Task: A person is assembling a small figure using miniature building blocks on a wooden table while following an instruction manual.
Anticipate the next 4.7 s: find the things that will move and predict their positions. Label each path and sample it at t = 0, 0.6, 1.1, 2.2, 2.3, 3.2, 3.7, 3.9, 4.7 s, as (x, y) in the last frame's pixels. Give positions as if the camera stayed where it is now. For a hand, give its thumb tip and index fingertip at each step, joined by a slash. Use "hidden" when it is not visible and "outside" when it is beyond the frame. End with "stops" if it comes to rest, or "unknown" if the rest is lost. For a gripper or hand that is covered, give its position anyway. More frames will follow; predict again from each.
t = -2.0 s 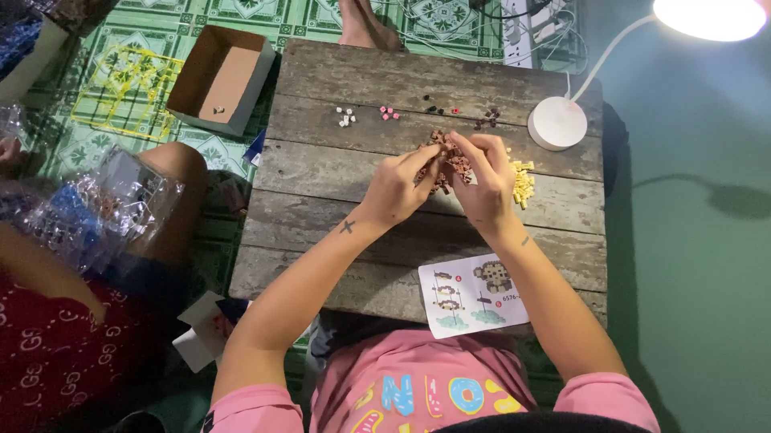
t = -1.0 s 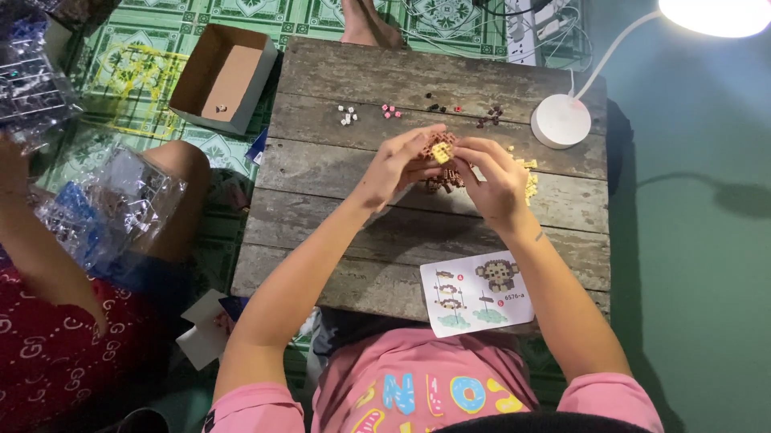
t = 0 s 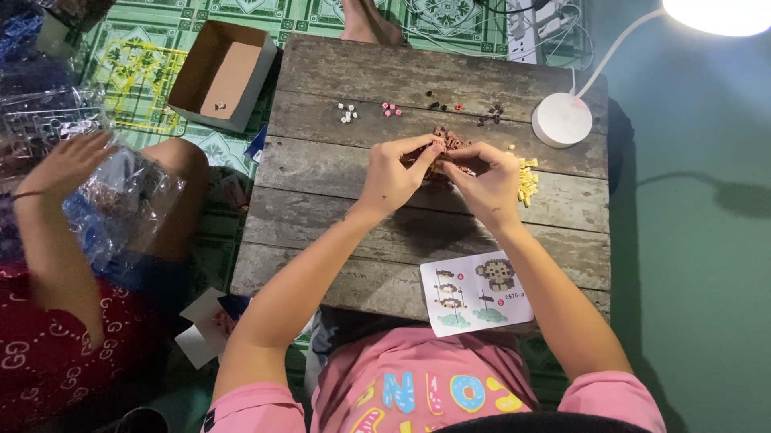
brown and yellow mini-block figure: (434, 154) (438, 149) (439, 151) (432, 146) (429, 147) (419, 166) (420, 163) (417, 163) (438, 155)
left hand: (438, 145)/(440, 136) (436, 154)/(449, 127) (434, 156)/(446, 136) (417, 150)/(438, 119) (414, 151)/(439, 117) (438, 162)/(447, 155) (440, 157)/(446, 152) (436, 161)/(443, 156) (471, 159)/(469, 150)
right hand: (439, 161)/(451, 151) (449, 153)/(459, 139) (448, 155)/(455, 144) (449, 155)/(457, 141) (448, 155)/(455, 142) (447, 162)/(448, 151) (444, 161)/(449, 151) (439, 164)/(444, 154) (468, 158)/(473, 148)

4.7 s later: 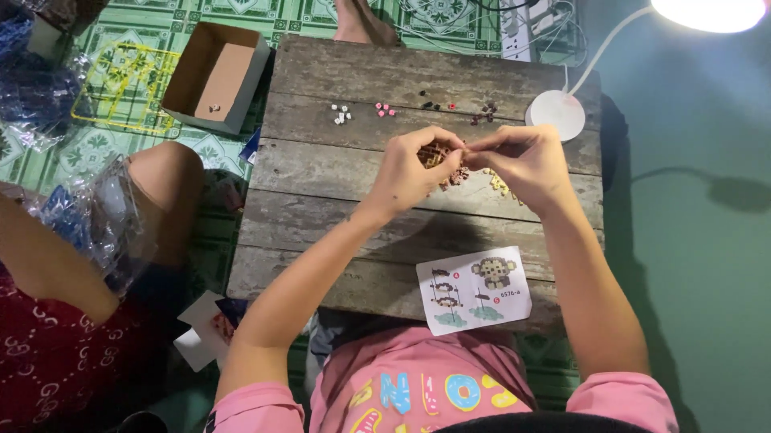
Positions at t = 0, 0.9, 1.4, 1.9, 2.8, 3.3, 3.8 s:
brown and yellow mini-block figure: (432, 155) (439, 157) (442, 157) (432, 153) (426, 155) (426, 170) (420, 163)
left hand: (465, 159)/(463, 149) (517, 170)/(511, 166) (449, 143)/(471, 141) (444, 150)/(447, 120) (432, 154)/(440, 146) (447, 169)/(448, 163) (443, 159)/(444, 155)
right hand: (462, 158)/(467, 148) (527, 165)/(523, 156) (489, 172)/(488, 152) (467, 164)/(469, 145) (453, 167)/(452, 159) (457, 168)/(456, 160) (448, 166)/(450, 159)

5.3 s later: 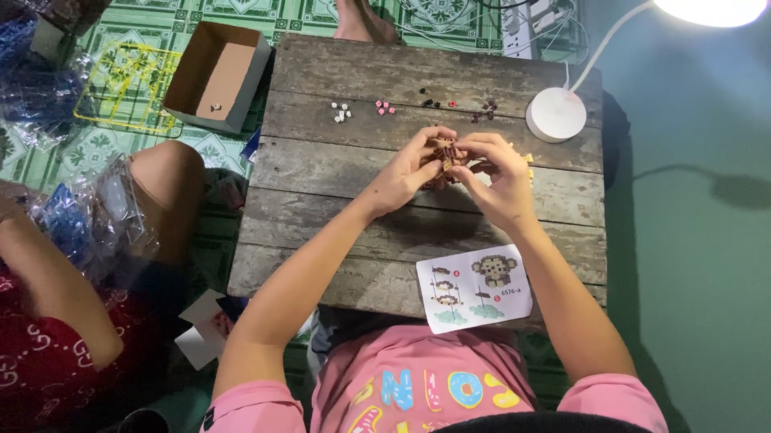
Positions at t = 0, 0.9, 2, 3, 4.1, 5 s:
left hand: (440, 161)/(454, 133) (449, 170)/(461, 142) (451, 168)/(462, 150) (453, 173)/(456, 159) (439, 148)/(448, 137) (442, 153)/(450, 145)
right hand: (452, 165)/(457, 146) (455, 164)/(465, 146) (457, 163)/(475, 134) (461, 159)/(459, 135) (474, 151)/(468, 127) (449, 159)/(461, 132)

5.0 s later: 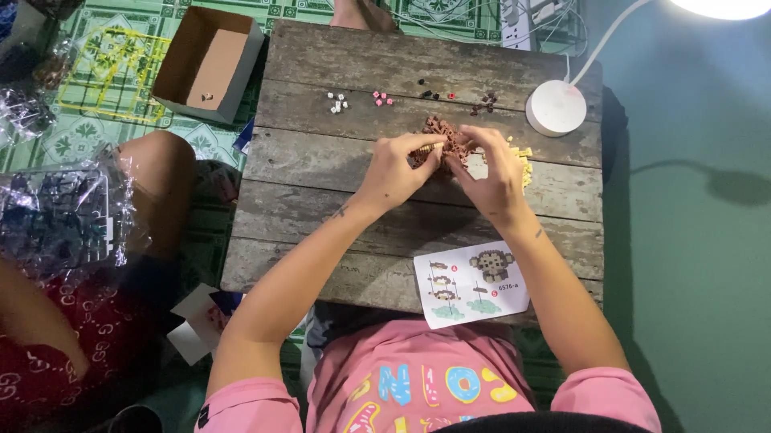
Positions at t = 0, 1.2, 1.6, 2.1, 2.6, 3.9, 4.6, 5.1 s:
left hand: (441, 146)/(449, 138) (440, 150)/(439, 150) (447, 150)/(446, 135) (439, 157)/(449, 152) (436, 158)/(446, 145) (451, 157)/(460, 135) (454, 166)/(460, 147) (443, 148)/(449, 125)
right hand: (448, 152)/(460, 125) (453, 154)/(445, 130) (451, 149)/(457, 138) (449, 158)/(449, 153) (489, 143)/(486, 128) (457, 152)/(452, 149) (457, 149)/(457, 139) (457, 146)/(456, 134)

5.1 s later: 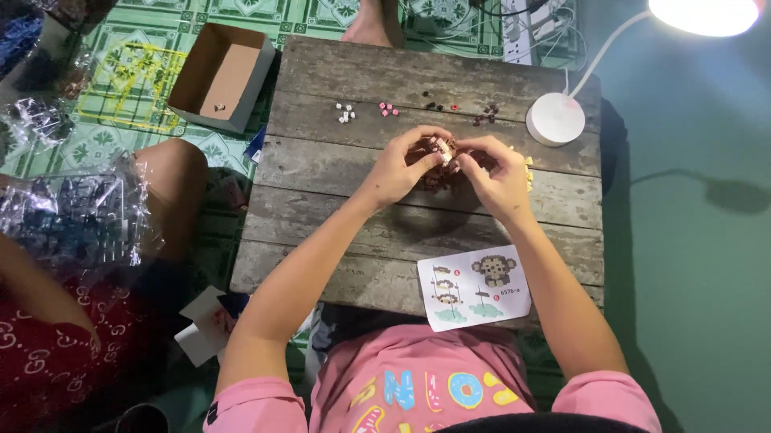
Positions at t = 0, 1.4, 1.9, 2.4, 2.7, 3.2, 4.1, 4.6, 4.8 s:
left hand: (445, 155)/(450, 133) (426, 154)/(439, 153) (446, 159)/(442, 152) (436, 156)/(437, 157) (446, 162)/(449, 159) (449, 160)/(452, 153) (448, 155)/(448, 156) (445, 154)/(443, 157) (448, 161)/(449, 159)
right hand: (458, 153)/(457, 142) (453, 152)/(459, 137) (447, 158)/(448, 143) (456, 159)/(454, 146) (454, 164)/(454, 149) (454, 161)/(456, 150) (451, 159)/(453, 152) stops

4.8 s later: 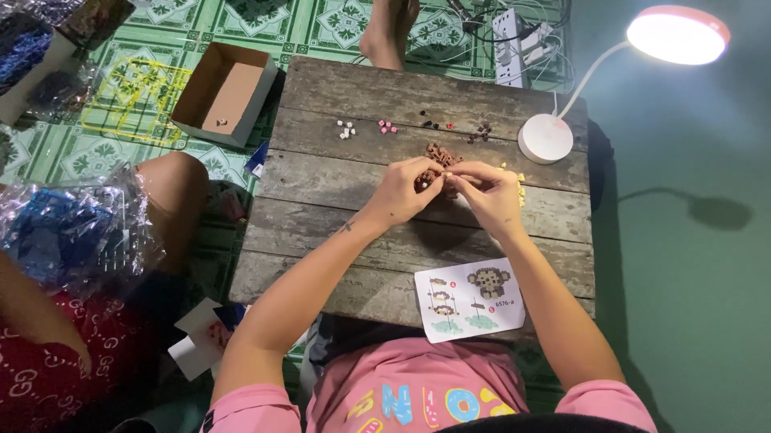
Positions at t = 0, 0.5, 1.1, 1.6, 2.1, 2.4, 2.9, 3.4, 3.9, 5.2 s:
brown and yellow mini-block figure: (428, 180) (426, 179) (443, 220) (357, 133) (317, 120) (320, 132) (346, 128) (407, 161) (370, 141) (437, 177)
left hand: (445, 176)/(445, 173) (439, 178)/(450, 173) (458, 227)/(469, 226) (372, 127)/(386, 116) (339, 111)/(345, 103) (328, 131)/(332, 138) (361, 122)/(360, 116) (419, 151)/(420, 149) (378, 113)/(392, 115) (444, 180)/(450, 165)
right hand: (446, 177)/(446, 171) (511, 173)/(506, 167) (444, 158)/(447, 151) (391, 128)/(395, 124) (344, 114)/(343, 111) (355, 128)/(348, 124) (366, 90)/(348, 80) (429, 51)/(411, 48) (420, 114)/(411, 105) (462, 170)/(456, 159)

